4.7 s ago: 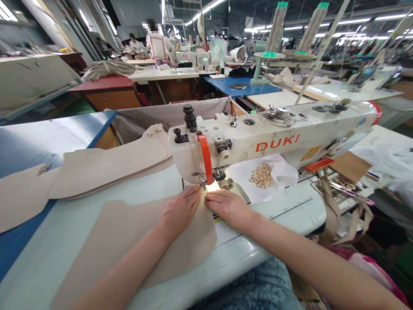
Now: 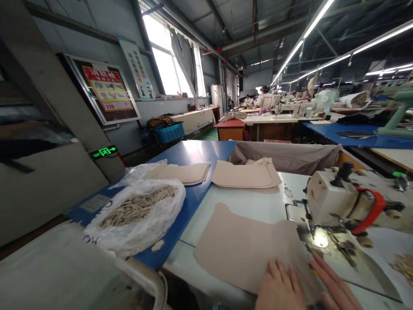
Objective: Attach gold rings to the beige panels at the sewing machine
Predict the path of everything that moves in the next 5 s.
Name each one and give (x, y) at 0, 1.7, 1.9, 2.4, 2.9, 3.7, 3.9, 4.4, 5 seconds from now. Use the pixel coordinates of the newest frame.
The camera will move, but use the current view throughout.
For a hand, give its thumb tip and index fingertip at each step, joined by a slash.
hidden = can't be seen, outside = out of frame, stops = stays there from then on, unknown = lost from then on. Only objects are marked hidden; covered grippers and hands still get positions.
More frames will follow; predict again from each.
beige fabric panel: (252, 250) (265, 243) (260, 243) stops
small beige fabric strip: hidden (259, 245) (296, 260) (297, 236) (297, 237) (323, 265) (324, 272) (317, 280) (317, 288)
gold ring: hidden hidden hidden hidden hidden (339, 278) (339, 282) (320, 281) (319, 284)
left hand: (290, 285)/(288, 271) (263, 253)/(260, 251) (290, 258)/(293, 264) (300, 239)/(297, 240) (297, 240)/(297, 243) (320, 266)/(325, 272) (318, 271)/(321, 278) (319, 279)/(309, 274) (323, 290)/(312, 286)

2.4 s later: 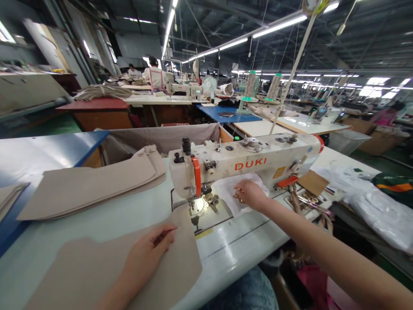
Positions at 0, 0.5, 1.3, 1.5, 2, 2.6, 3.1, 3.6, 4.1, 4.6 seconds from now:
small beige fabric strip: (174, 229) (174, 230) (185, 250) (184, 257) (174, 275) (176, 283) (174, 279) (181, 272) (183, 275) (184, 269)
gold ring: hidden hidden (194, 252) (190, 261) (175, 275) (178, 275) (177, 276) (183, 274) (184, 277) (179, 272)
left hand: (174, 231)/(177, 232) (173, 234)/(177, 235) (181, 254)/(188, 253) (178, 262)/(183, 264) (176, 272)/(172, 271) (181, 279)/(176, 281) (175, 283)/(170, 287) (181, 279)/(175, 274) (179, 279)/(178, 279) (177, 279)/(176, 280)
right hand: (232, 188)/(232, 183) (236, 191)/(233, 197) (196, 250)/(194, 251) (188, 260)/(191, 254) (178, 270)/(179, 268) (176, 278)/(180, 276) (185, 276)/(183, 284) (190, 275)/(186, 284) (186, 272)/(186, 279) (193, 269)/(188, 278)

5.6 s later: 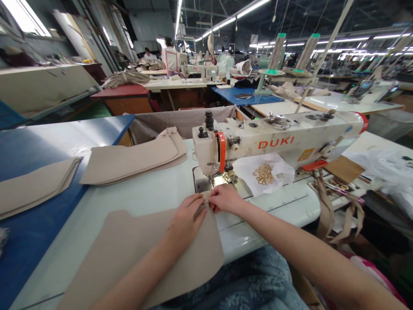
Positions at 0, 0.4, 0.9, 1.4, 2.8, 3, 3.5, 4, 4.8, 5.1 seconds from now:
beige fabric panel: (142, 255) (143, 255) (146, 252) (145, 251) (149, 248) (148, 248) (145, 252) (145, 251) (159, 222) (158, 223)
left hand: (205, 208)/(207, 201) (207, 202)/(210, 207) (208, 201)/(211, 206) (210, 201)/(210, 206) (211, 203)/(212, 207) (211, 203)/(212, 207) (210, 204)/(212, 205) (209, 205)/(213, 206) (212, 186)/(216, 187) (212, 185)/(214, 187)
right hand: (213, 203)/(209, 207) (213, 202)/(210, 208) (224, 229)/(220, 227) (211, 220)/(212, 221) (211, 220)/(211, 222) (211, 220)/(211, 221) (212, 214)/(210, 213) (211, 213)/(211, 213) (215, 195)/(214, 194) (216, 194)/(214, 194)

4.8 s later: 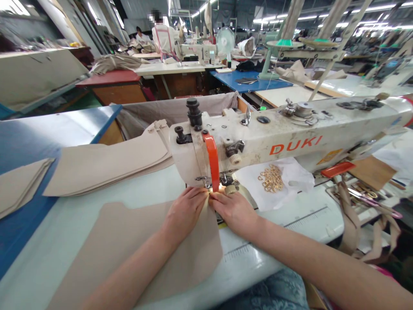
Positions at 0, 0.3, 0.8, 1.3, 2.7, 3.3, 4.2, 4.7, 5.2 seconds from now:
beige fabric panel: (139, 247) (138, 248) (138, 249) (137, 249) outside outside (98, 164) stops
beige fabric panel: (18, 185) (18, 185) (18, 185) (18, 185) (18, 185) (18, 185) outside outside (139, 249)
left hand: (207, 197)/(212, 197) (207, 196)/(211, 196) (205, 199)/(210, 195) (204, 203)/(210, 196) (187, 250)/(199, 232) outside (4, 198)/outside outside (180, 274)/(185, 252)
right hand: (212, 206)/(211, 205) (212, 206)/(211, 205) (213, 212)/(212, 213) (211, 213)/(212, 213) (208, 268)/(195, 256) (232, 248)/(223, 231) unknown

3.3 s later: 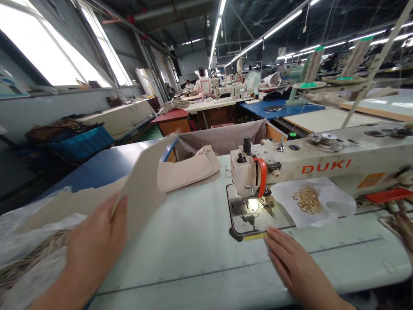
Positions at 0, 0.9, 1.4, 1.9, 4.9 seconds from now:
beige fabric panel: (142, 189) (178, 174) stops
beige fabric panel: (71, 205) (84, 202) (50, 199) (188, 246) (180, 251)
left hand: (130, 191)/(136, 173) (130, 190)/(127, 192) (70, 177)/(68, 171) (227, 267)/(231, 250) (238, 221)/(236, 221)

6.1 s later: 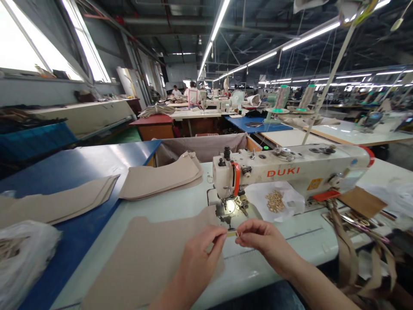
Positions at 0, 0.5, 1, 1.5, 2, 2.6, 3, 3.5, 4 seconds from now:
small beige fabric strip: (230, 232) (226, 239) (225, 253) (219, 251) (217, 261) (221, 258) (224, 253) (224, 255) (223, 248)
gold ring: (237, 233) (232, 238) (230, 251) (223, 251) (220, 256) (219, 259) (221, 255) (225, 254) (220, 249)
left hand: (224, 235)/(230, 238) (219, 241)/(225, 245) (223, 252)/(221, 254) (219, 244)/(220, 251) (222, 259)/(217, 259) (221, 264)/(215, 266) (222, 260)/(216, 262) (224, 258)/(218, 262) (216, 252)/(213, 257)
right hand: (239, 236)/(238, 233) (229, 244)/(228, 242) (229, 254)/(229, 247) (222, 250)/(225, 250) (219, 258)/(222, 257) (229, 263)/(228, 269) (231, 256)/(231, 265) (227, 255)/(229, 254) (232, 248)/(228, 257)

